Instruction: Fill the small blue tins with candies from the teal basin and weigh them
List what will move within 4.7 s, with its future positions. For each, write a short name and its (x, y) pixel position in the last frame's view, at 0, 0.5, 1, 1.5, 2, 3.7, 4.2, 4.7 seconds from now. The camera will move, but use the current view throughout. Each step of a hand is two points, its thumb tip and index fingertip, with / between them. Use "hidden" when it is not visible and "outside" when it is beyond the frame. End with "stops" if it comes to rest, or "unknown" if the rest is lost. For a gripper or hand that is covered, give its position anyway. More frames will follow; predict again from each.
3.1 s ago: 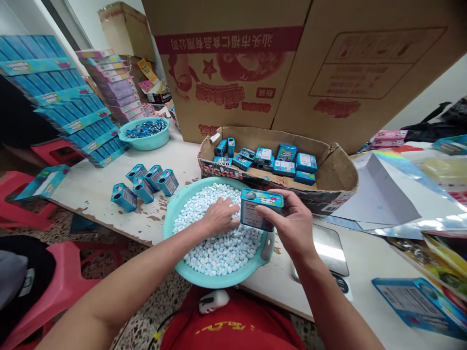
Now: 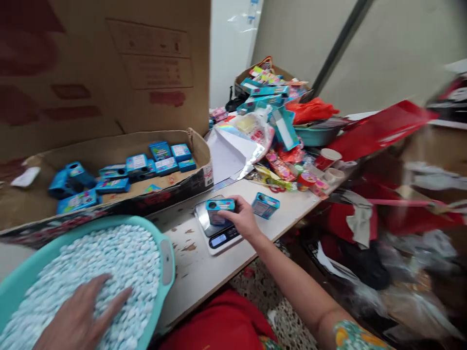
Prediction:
small blue tin: (220, 210) (216, 210) (216, 210) (211, 212) (69, 290) (214, 205) stops
handful of white and blue candies: hidden (52, 308) (39, 316) (23, 324) outside hidden hidden hidden
right hand: (217, 211)/(224, 201) (233, 208)/(232, 192) (245, 203)/(243, 198) (204, 214)/(211, 199) (32, 336)/(54, 289) (233, 200)/(234, 193) (239, 209)/(242, 205) (239, 204)/(240, 200)

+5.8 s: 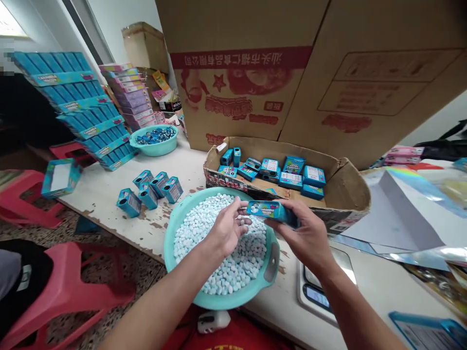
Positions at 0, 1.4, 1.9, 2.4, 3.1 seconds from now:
small blue tin: (270, 212) hidden (177, 209) stops
small blue tin: (431, 332) (447, 321) (341, 257) stops
handful of white and blue candies: (242, 219) hidden hidden (216, 221) (224, 224)
right hand: (270, 220)/(273, 206) (430, 312)/(454, 317) (376, 272)/(388, 261) (413, 300)/(416, 297) (365, 275)/(377, 266)

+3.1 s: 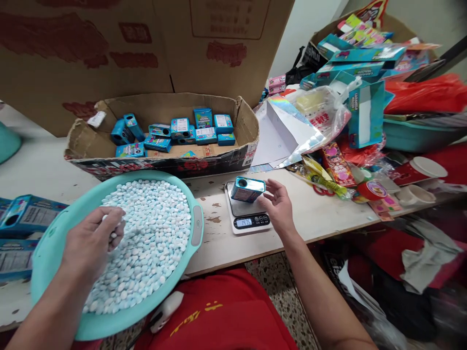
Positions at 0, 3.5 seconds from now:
left hand: (124, 213)/(122, 218) (137, 252)/(138, 239)
right hand: (259, 195)/(266, 183) (291, 202)/(345, 184)

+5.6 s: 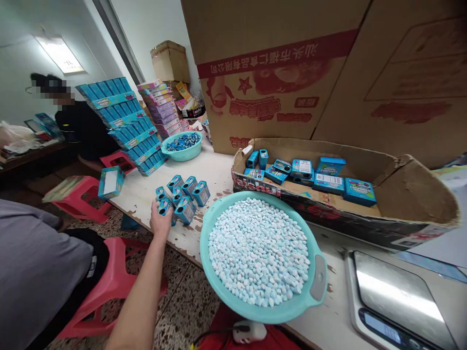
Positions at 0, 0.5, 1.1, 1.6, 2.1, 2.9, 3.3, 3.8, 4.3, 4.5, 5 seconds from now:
small blue tin: (165, 206) (165, 196) stops
small blue tin: hidden hidden (355, 254) (303, 244) (260, 228) (268, 229) (271, 228) (274, 227) (274, 226) (276, 229) (299, 227)
handful of white and blue candies: hidden hidden hidden (254, 227) (255, 223) (257, 215) (259, 218) (263, 220) (271, 216) (267, 217) (259, 218)
left hand: (172, 208)/(154, 201) (172, 194)/(158, 185) (282, 232)/(275, 224) (264, 214)/(261, 219) (260, 209)/(263, 212) (261, 191)/(256, 197) (263, 192)/(256, 197) (271, 192)/(265, 200) (276, 193)/(273, 196) (266, 188)/(265, 192) (283, 265)/(275, 249)

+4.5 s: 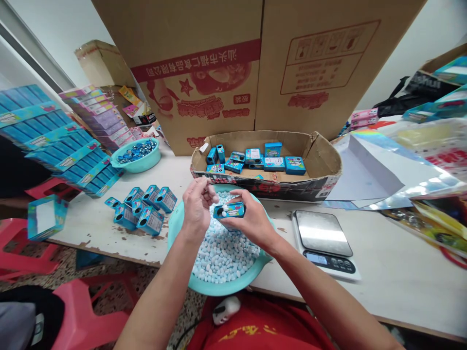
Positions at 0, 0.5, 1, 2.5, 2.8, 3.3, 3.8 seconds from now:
small blue tin: (229, 212) (243, 205) (236, 210) (233, 211) (233, 212) (251, 216) (337, 216)
handful of white and blue candies: (215, 203) (209, 206) (205, 210) hidden hidden hidden hidden
left hand: (207, 178)/(209, 182) (241, 240)/(236, 229) (211, 193)/(209, 196) (231, 176)/(223, 182) (228, 179)/(221, 185) (222, 210)/(222, 207) (235, 231)/(225, 222)
right hand: (223, 219)/(231, 193) (238, 205)/(247, 188) (230, 215)/(234, 197) (223, 218)/(229, 194) (224, 219)/(229, 195) (242, 222)/(251, 200) (337, 215)/(348, 206)

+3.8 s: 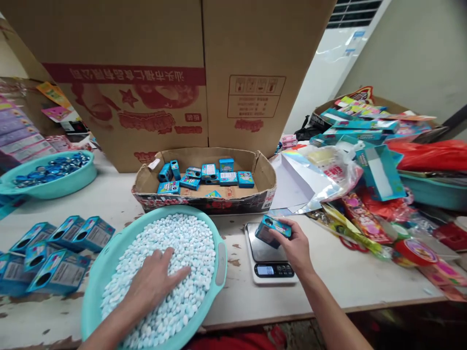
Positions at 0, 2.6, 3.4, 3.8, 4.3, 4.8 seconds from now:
small blue tin: (209, 173) (177, 240) (170, 240) (169, 242) (171, 243) (192, 232)
right hand: (274, 228)/(282, 219) (167, 257)/(179, 242) (159, 255)/(166, 236) (157, 257)/(167, 238) (158, 259)/(166, 241) (181, 240)/(190, 224)

